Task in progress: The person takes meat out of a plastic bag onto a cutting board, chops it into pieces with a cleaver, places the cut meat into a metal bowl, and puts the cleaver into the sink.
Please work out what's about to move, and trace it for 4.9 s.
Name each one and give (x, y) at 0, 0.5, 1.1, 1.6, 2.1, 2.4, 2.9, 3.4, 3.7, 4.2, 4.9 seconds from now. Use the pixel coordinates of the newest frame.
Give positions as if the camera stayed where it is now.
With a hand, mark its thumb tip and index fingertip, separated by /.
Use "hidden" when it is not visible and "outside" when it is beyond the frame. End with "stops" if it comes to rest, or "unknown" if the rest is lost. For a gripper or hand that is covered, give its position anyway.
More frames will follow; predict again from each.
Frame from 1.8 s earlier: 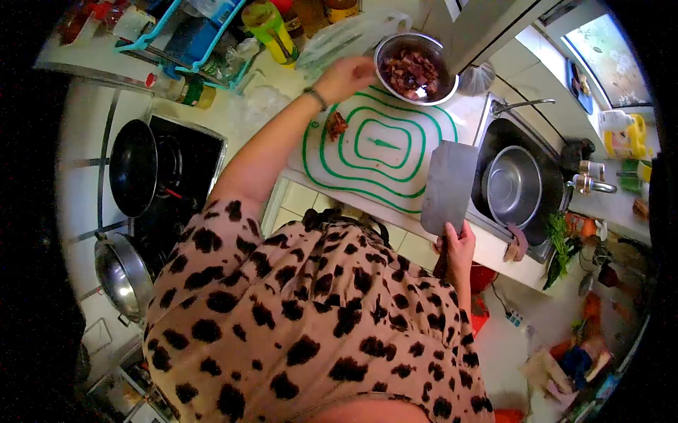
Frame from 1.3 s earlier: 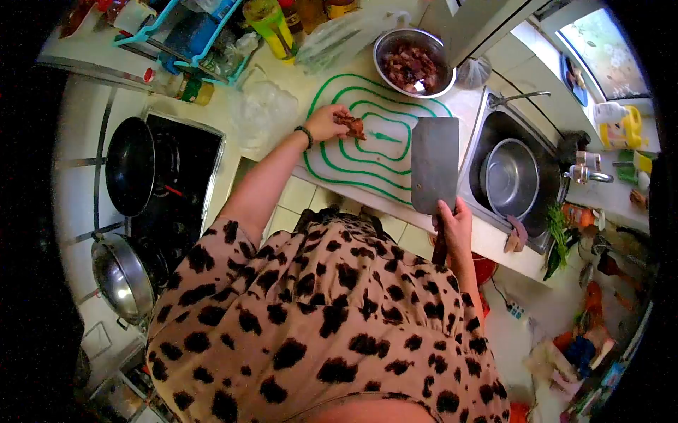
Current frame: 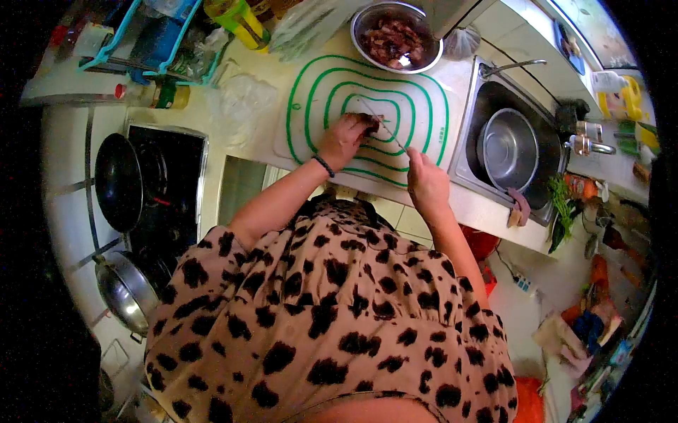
steel cleaver with wooden handle: (390, 132) (390, 123) (410, 127) (402, 130) (405, 126) (412, 124) (393, 117) (394, 130) (390, 125) (386, 121) (399, 121)
piece of reddish-brown meat: (370, 125) (374, 123) (367, 119) (371, 129) (377, 120) (377, 115) (378, 115) (381, 115) (379, 120) (381, 114) (387, 116)
left hand: (362, 136)/(372, 121) (362, 132)/(377, 121) (364, 129)/(367, 108) (366, 121)/(366, 125) (371, 128)/(375, 113) (380, 126)/(376, 110) (373, 130)/(382, 117) (371, 129)/(381, 116) (376, 125)/(384, 111) (392, 113)/(391, 112) (393, 118)/(393, 114)
right hand: (416, 164)/(413, 151) (423, 159)/(417, 140) (427, 162)/(429, 149) (421, 165)/(423, 153) (423, 161)/(425, 151) (428, 162)/(431, 150) (419, 162)/(417, 146) (420, 174)/(417, 155) (415, 174)/(415, 156) (407, 171)/(407, 151) (422, 170)/(421, 151)

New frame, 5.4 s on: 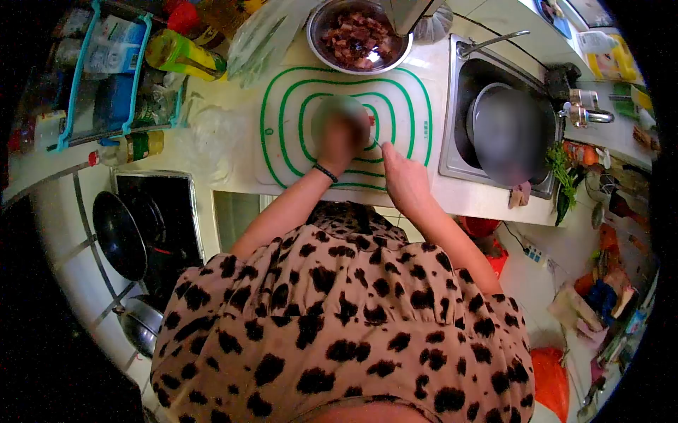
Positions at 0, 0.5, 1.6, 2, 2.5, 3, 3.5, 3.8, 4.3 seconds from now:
steel cleaver with wooden handle: (366, 129) (365, 114) (365, 132) (373, 132) (376, 146) (353, 112) (361, 112) (374, 138) (370, 138)
left hand: (366, 125)/(367, 119) (355, 137)/(354, 128) (360, 139)/(362, 127) (359, 136)/(359, 128) (360, 138)/(359, 127) (360, 134)/(361, 122) (359, 140)/(358, 128) (367, 132)/(369, 130) (372, 136)/(372, 128)
right hand: (393, 165)/(390, 153) (395, 157)/(392, 141) (396, 179)/(393, 164) (407, 182)/(403, 163) (407, 199)/(404, 179) (386, 159)/(381, 143) (389, 158)/(387, 143) (403, 189)/(403, 177) (397, 189)/(395, 174)

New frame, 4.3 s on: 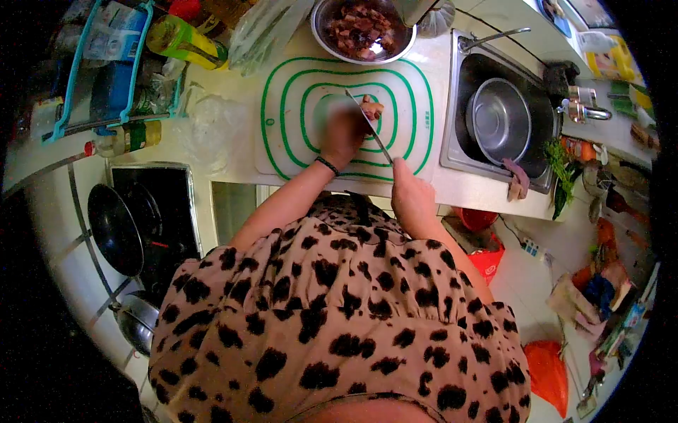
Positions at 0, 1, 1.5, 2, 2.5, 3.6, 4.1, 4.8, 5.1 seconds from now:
steel cleaver with wooden handle: (373, 129) (382, 124) (376, 138) (380, 140) (377, 134) (377, 131) (363, 113) (370, 112) (378, 137)
left hand: (374, 127)/(374, 119) (362, 137)/(360, 124) (357, 136)/(360, 126) (358, 136)/(360, 127) (363, 132)/(363, 125) (362, 134)/(364, 124) (365, 132)/(367, 121) (361, 135)/(361, 124) (361, 135)/(362, 127)
right hand: (400, 180)/(398, 165) (409, 171)/(408, 156) (408, 188)/(405, 173) (408, 189)/(406, 173) (404, 184)/(405, 173) (405, 178)/(404, 165) (392, 159)/(391, 147) (397, 159)/(397, 147) (405, 183)/(405, 174)

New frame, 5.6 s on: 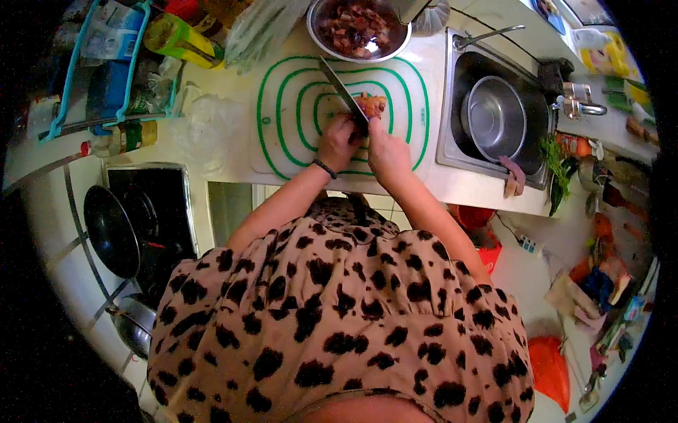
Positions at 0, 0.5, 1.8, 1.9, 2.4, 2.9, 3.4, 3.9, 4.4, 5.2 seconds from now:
steel cleaver with wooden handle: (346, 95) (369, 130) (366, 125) (359, 113) (370, 129) (351, 100) (372, 140) (402, 145) (379, 130) (423, 108)
piece of reddish-brown meat: (363, 113) (364, 120) (364, 119) (364, 118) (369, 113) (371, 109) (372, 109) (363, 112) (360, 111) (356, 24)
left hand: (359, 134)/(360, 123) (359, 133)/(359, 123) (369, 135)/(368, 119) (368, 133)/(369, 117) (361, 131)/(362, 122) (361, 136)/(363, 121) (324, 105)/(324, 87) (354, 130)/(357, 99) (382, 126)/(365, 88) (357, 14)/(352, 6)
right hand: (375, 138)/(375, 128) (399, 174)/(399, 168) (393, 168)/(394, 160) (385, 154)/(385, 144) (397, 172)/(398, 163) (378, 142)/(380, 133) (418, 160)/(415, 151) (449, 175)/(444, 166) (383, 160)/(386, 156) (429, 144)/(429, 144)

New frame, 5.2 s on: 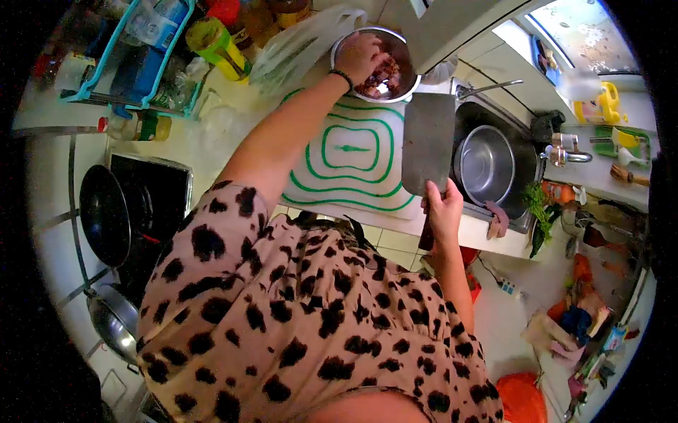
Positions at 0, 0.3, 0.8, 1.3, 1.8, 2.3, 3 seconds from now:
steel cleaver with wooden handle: (428, 150) (423, 163) (430, 115) (423, 154) (440, 184) (512, 188) (492, 176)
white cutting board with green rings: (350, 150) (350, 150) (350, 150) (350, 150) (373, 157) (347, 150) (379, 149)
left hand: (381, 58)/(377, 48) (388, 84)/(395, 62) (420, 114)/(419, 68) (365, 80)/(386, 57) (310, 173)/(291, 158) (283, 157)/(252, 155) (308, 140)/(300, 139)
right hand: (429, 182)/(429, 182) (424, 194)/(423, 192) (426, 145)/(425, 145) (440, 193)/(441, 183) (461, 216)/(463, 211) (522, 207)/(525, 205) (505, 193)/(506, 186)

